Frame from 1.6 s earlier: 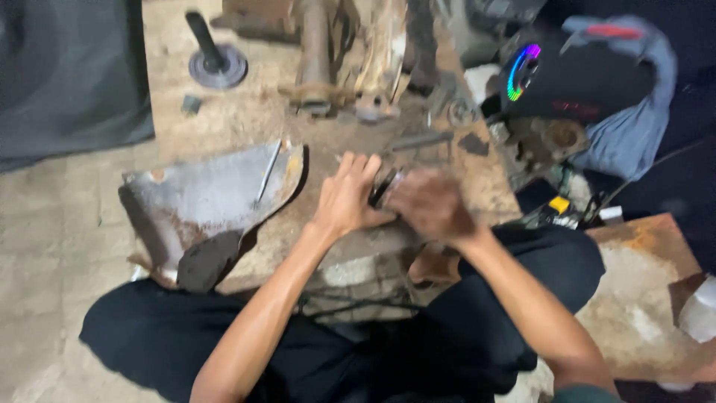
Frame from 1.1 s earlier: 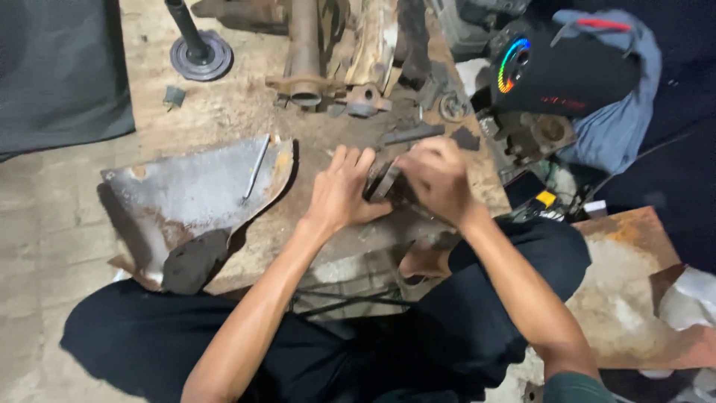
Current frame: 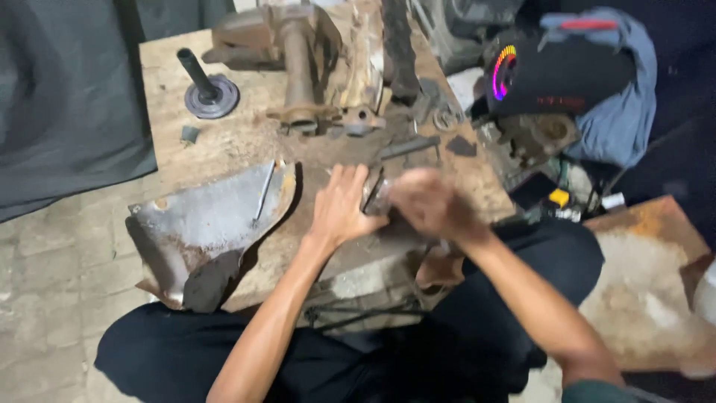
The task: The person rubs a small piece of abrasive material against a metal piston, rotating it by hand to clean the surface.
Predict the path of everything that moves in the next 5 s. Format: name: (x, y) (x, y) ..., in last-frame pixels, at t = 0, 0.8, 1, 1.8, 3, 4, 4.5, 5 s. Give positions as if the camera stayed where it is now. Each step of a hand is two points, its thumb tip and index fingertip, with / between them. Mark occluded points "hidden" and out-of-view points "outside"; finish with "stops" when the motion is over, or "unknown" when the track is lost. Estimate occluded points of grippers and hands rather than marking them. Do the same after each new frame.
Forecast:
small folded piece of sandpaper: hidden hidden (395, 186) hidden hidden hidden (403, 170) (413, 167)
left hand: (392, 223)/(365, 179) (384, 226)/(361, 185) (386, 221)/(362, 181) (388, 224)/(362, 186) (386, 227)/(364, 182) (388, 228)/(365, 185) (387, 223)/(365, 183) (374, 232)/(361, 184)
right hand: (391, 200)/(393, 196) (388, 213)/(381, 210) (398, 185)/(388, 182) (388, 208)/(382, 205) (398, 199)/(397, 199) (386, 213)/(381, 214) (408, 170)/(403, 165) (403, 169)/(400, 162)

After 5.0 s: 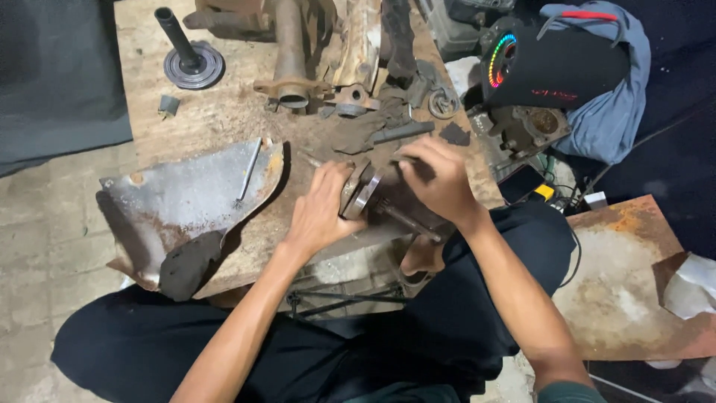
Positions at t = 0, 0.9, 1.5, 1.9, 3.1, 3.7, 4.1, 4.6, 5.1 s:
left hand: (364, 224)/(352, 175) (368, 222)/(353, 175) (367, 221)/(353, 176) (367, 221)/(354, 179) (376, 213)/(366, 160) (376, 212)/(363, 160) (376, 210)/(365, 159) (367, 213)/(361, 162) (374, 211)/(365, 162)
right hand: (397, 162)/(394, 154) (391, 172)/(389, 169) (382, 182)/(381, 176) (384, 181)/(379, 178) (378, 182)/(372, 177) (388, 182)/(381, 173) (381, 172)/(376, 168) (363, 212)/(361, 213) (379, 172)/(380, 168)

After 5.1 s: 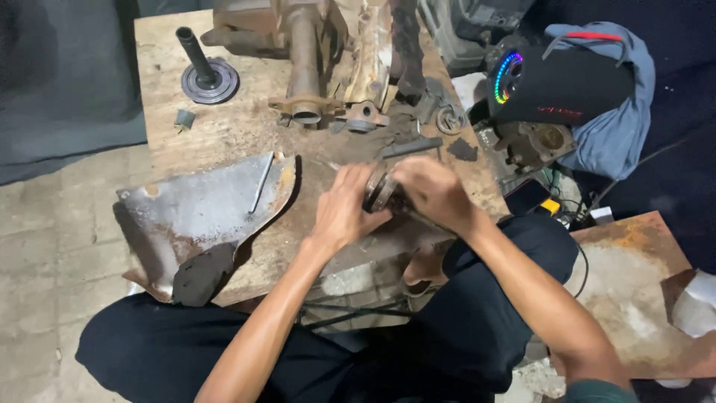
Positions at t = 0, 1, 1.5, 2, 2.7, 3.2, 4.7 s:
right hand: (392, 180)/(393, 176) (393, 191)/(388, 189) (394, 191)/(387, 185) (386, 206)/(380, 206) (387, 203)/(389, 203) (388, 209)/(388, 202) (397, 186)/(392, 185)

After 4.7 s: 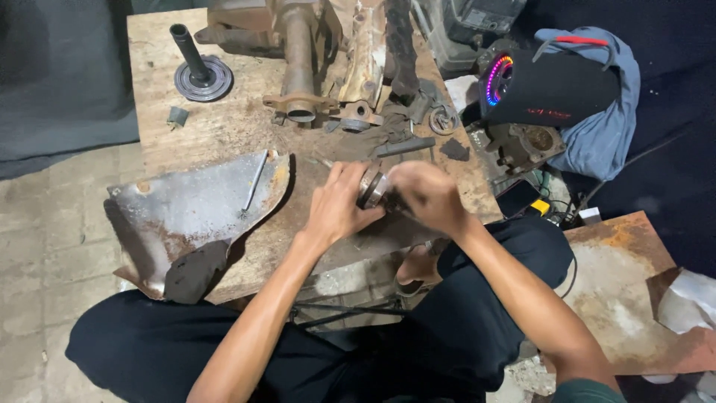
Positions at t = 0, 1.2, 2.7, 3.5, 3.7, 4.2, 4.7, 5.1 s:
small folded piece of sandpaper: hidden hidden hidden hidden hidden hidden (469, 146) (487, 142)
left hand: (378, 211)/(370, 173) (380, 216)/(370, 170) (378, 221)/(370, 170) (385, 219)/(376, 171) (383, 218)/(374, 173) (381, 219)/(371, 177) (385, 227)/(376, 172) (385, 238)/(371, 182)
right hand: (392, 183)/(387, 182) (389, 186)/(383, 179) (381, 208)/(375, 208) (400, 187)/(398, 187) (400, 185)/(399, 187) (386, 213)/(382, 217) (477, 139)/(475, 126) (494, 138)/(488, 121)

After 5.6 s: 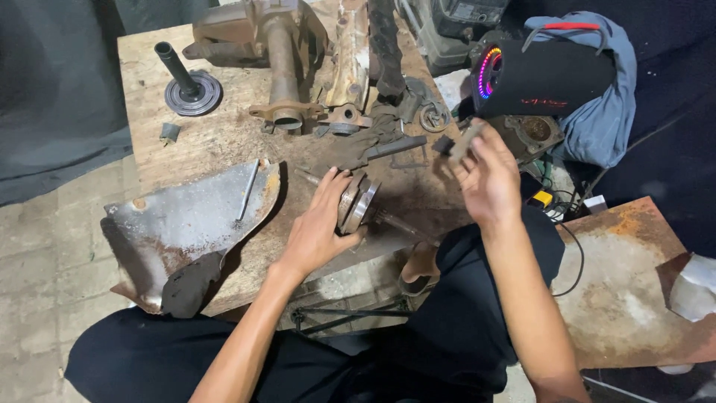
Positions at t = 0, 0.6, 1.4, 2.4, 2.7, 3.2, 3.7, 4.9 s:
metal crankshaft with round discs: (357, 205) (356, 202) (363, 191) stops
small folded piece of sandpaper: (464, 142) (389, 186) (392, 185) (384, 192) hidden hidden hidden hidden
left hand: (366, 237)/(350, 185) (371, 225)/(347, 179) (377, 215)/(356, 160) (373, 217)/(355, 167) stops
right hand: (474, 141)/(474, 120) (378, 181)/(375, 177) (371, 181)/(372, 180) (369, 196)/(372, 182) (379, 189)/(378, 183) (380, 198)/(378, 195) (376, 195)/(370, 195) (373, 206)/(368, 204)

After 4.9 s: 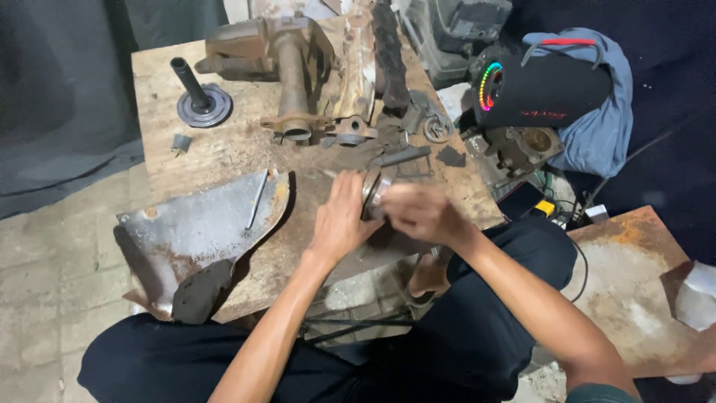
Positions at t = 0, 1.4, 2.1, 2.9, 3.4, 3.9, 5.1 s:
small folded piece of sandpaper: hidden (398, 186) (401, 190) (404, 195) (399, 210) (403, 192) (395, 211)
right hand: (384, 213)/(380, 210) (395, 187)/(391, 181) (389, 205)/(387, 201) (393, 189)/(390, 188) (385, 208)/(382, 203) (389, 186)/(389, 182) (383, 210)/(384, 206)

